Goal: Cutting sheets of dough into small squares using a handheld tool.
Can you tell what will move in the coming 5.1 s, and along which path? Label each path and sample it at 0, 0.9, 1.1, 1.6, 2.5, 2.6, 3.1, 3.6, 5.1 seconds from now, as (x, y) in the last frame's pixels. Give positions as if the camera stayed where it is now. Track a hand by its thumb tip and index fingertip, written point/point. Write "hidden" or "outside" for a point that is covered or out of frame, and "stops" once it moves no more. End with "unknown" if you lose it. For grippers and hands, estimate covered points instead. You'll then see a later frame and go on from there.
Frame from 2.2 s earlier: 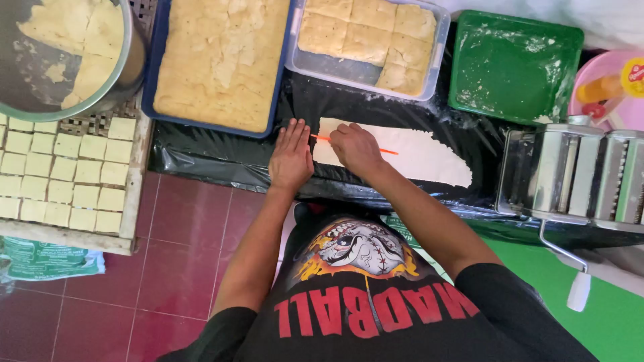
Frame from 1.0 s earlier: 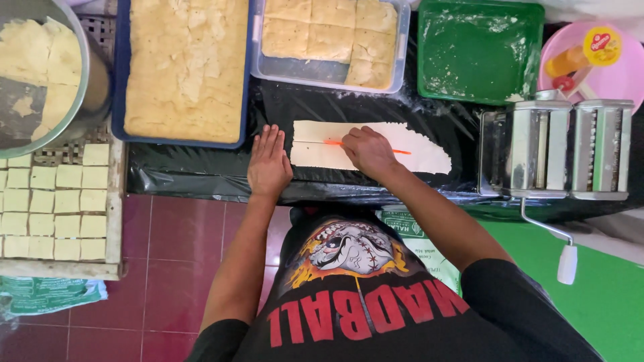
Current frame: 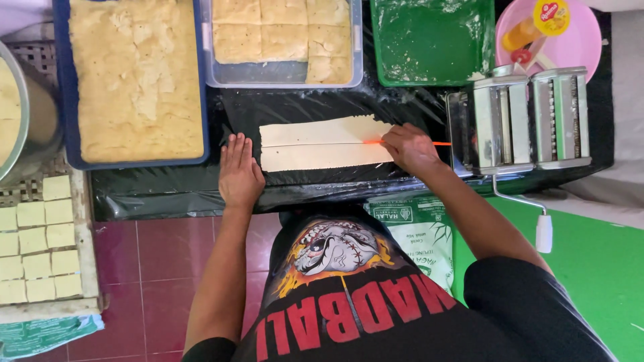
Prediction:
orange plastic scoop: (406, 143) (343, 123) (334, 122) (317, 123) (298, 126) (298, 125) (298, 127) (307, 125) (352, 123)
right hand: (383, 143)/(386, 144) (322, 125)/(321, 121) (312, 126)/(312, 121) (295, 127)/(296, 123) (276, 131)/(278, 127) (275, 130)/(277, 127) (276, 130)/(280, 129) (285, 129)/(288, 128) (330, 126)/(331, 124)

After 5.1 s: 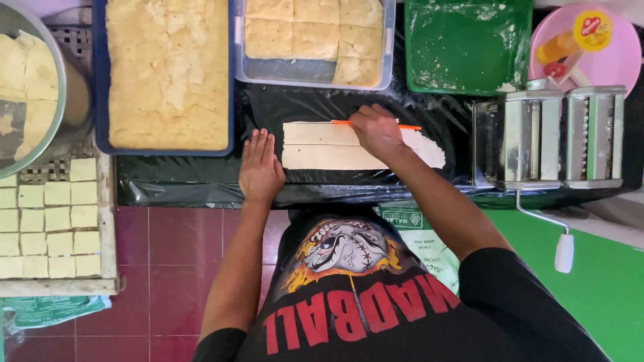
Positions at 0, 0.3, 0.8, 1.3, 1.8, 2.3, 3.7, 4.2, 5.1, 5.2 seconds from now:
orange plastic scoop: (375, 125) (386, 126) (407, 127) (431, 129) (441, 131) (335, 164) (327, 164) (345, 164) (389, 166) (395, 166)
right hand: (353, 126)/(354, 124) (362, 128)/(364, 125) (383, 128)/(384, 126) (408, 128)/(408, 126) (418, 128)/(418, 126) (310, 162)/(313, 161) (302, 161)/(307, 165) (321, 163)/(324, 167) (365, 164)/(367, 170) (371, 164)/(372, 169)

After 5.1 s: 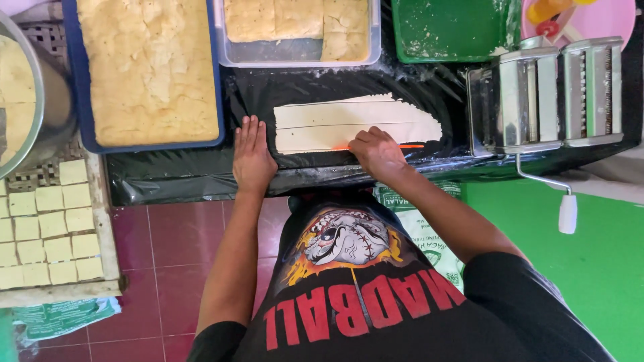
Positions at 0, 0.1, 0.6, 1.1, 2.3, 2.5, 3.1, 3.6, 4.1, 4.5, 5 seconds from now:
orange plastic scoop: (377, 147) (384, 146) (408, 146) (329, 147) (316, 148) (316, 148) (314, 148) (315, 149) (321, 149) (335, 148) (360, 145)
right hand: (353, 146)/(356, 152) (359, 146)/(361, 152) (380, 148)/(384, 147) (306, 148)/(311, 149) (289, 149)/(295, 151) (290, 151)/(295, 151) (288, 149)/(292, 150) (289, 150)/(292, 150) (297, 149)/(302, 153) (312, 149)/(318, 154) (337, 145)/(341, 152)

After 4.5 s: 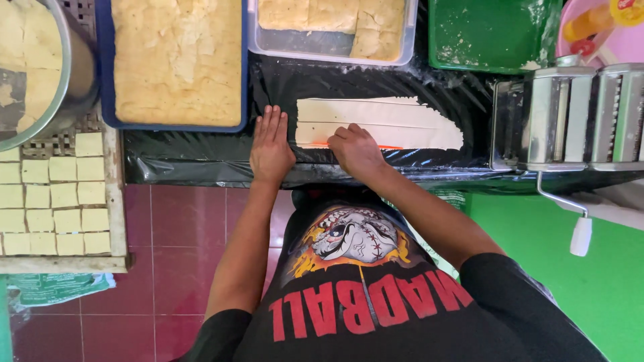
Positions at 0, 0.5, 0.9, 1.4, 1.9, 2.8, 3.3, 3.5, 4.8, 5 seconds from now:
orange plastic scoop: (355, 146) (380, 146) (402, 148) (431, 149) (455, 151) (476, 143) (472, 106) stops
right hand: (332, 145)/(336, 150) (357, 143)/(361, 151) (377, 144)/(382, 151) (404, 146)/(408, 153) (429, 149)/(433, 153) (456, 132)/(458, 128) (449, 125)/(450, 115) (431, 153)/(432, 146) (419, 152)/(422, 147) (418, 151)/(421, 149)

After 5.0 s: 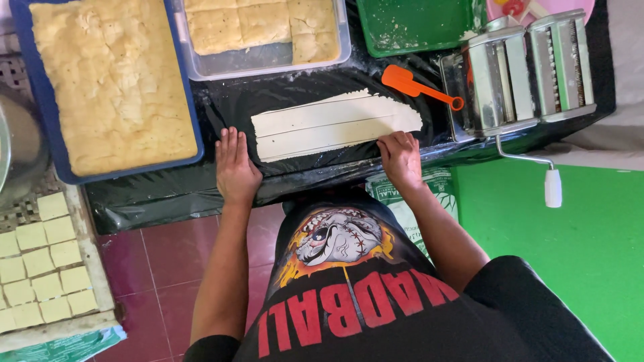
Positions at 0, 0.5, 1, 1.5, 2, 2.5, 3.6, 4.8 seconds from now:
right hand: (377, 143)/(379, 141) (387, 143)/(386, 139) (378, 144)/(376, 139) (384, 144)/(383, 138) (376, 146)/(379, 141) (369, 149)/(374, 149) (371, 143)/(371, 138) (360, 146)/(366, 141)

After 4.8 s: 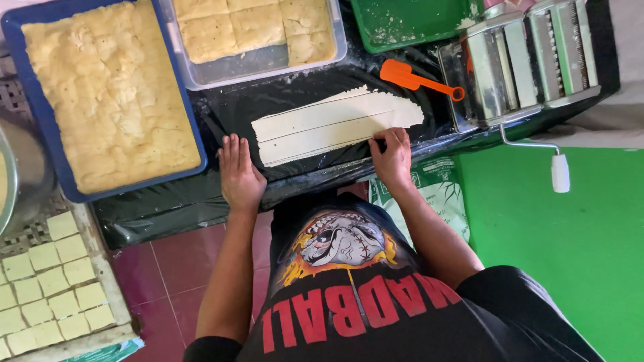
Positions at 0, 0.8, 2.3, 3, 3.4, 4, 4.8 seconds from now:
left hand: (248, 159)/(244, 139) (250, 159)/(245, 138) (248, 160)/(251, 148) stops
right hand: (371, 143)/(377, 137) (362, 145)/(368, 146) (363, 144)/(364, 134) (354, 149)/(358, 146) (353, 143)/(356, 143) (351, 145)/(354, 142) (345, 150)/(347, 148)

